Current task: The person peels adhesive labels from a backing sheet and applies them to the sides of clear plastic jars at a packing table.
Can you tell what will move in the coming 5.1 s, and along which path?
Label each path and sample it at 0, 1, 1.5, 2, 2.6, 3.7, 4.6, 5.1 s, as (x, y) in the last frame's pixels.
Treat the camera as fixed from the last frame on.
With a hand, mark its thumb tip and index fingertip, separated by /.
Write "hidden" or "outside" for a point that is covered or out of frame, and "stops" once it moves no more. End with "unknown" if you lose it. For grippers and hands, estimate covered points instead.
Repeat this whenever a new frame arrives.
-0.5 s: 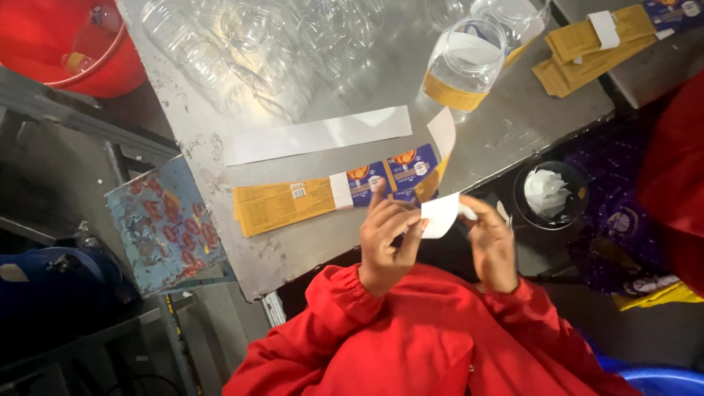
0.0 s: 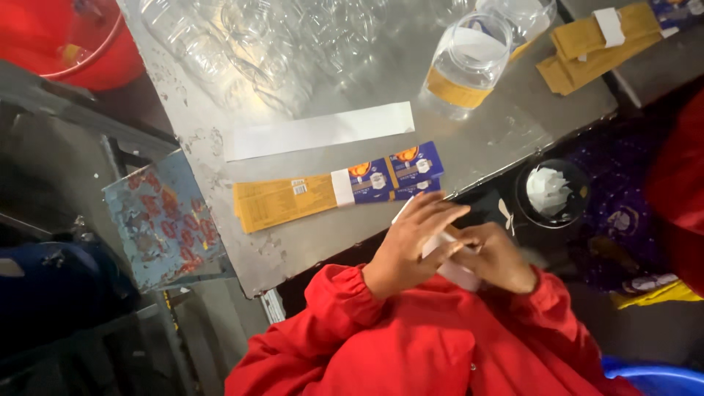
purple and yellow label with white back: (445, 251) hidden hidden (439, 233) (440, 226) (436, 238) (442, 219) (421, 213)
small white backing strip: hidden hidden hidden (505, 211) (539, 184) hidden hidden hidden
left hand: (451, 246)/(461, 224) (433, 233)/(429, 229) (436, 233)/(435, 229) (427, 220)/(427, 214) (429, 217)/(424, 212) (435, 221)/(438, 217) (427, 214)/(430, 207) (407, 198)/(409, 194)
right hand: (450, 251)/(447, 245) (438, 231)/(436, 212) (441, 230)/(446, 219) (514, 204)/(509, 210) (540, 183)/(539, 182) (447, 225)/(448, 219) (515, 196)/(507, 198) (522, 187)/(535, 177)

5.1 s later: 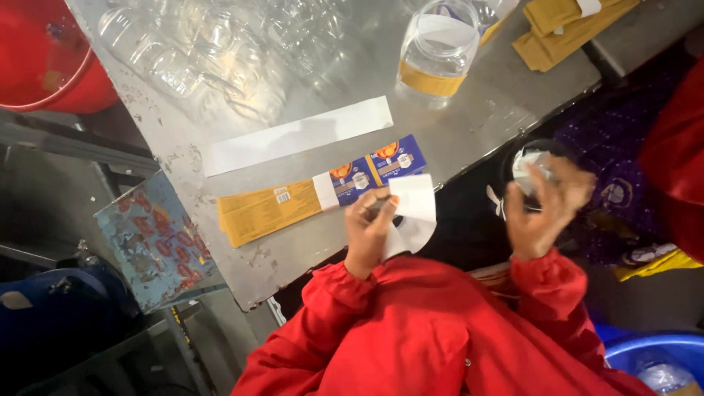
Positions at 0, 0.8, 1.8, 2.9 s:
purple and yellow label with white back: (410, 215) (477, 199) (507, 203) (457, 271)
clear plastic jar: (311, 44) (320, 2) (401, 206) (458, 271)
left hand: (395, 201)/(397, 196) (336, 24)/outside (395, 203)/(367, 150) (430, 274)/(438, 225)
right hand: (509, 180)/(521, 169) (497, 204)/(493, 197) (540, 194)/(539, 187) (483, 256)/(498, 234)

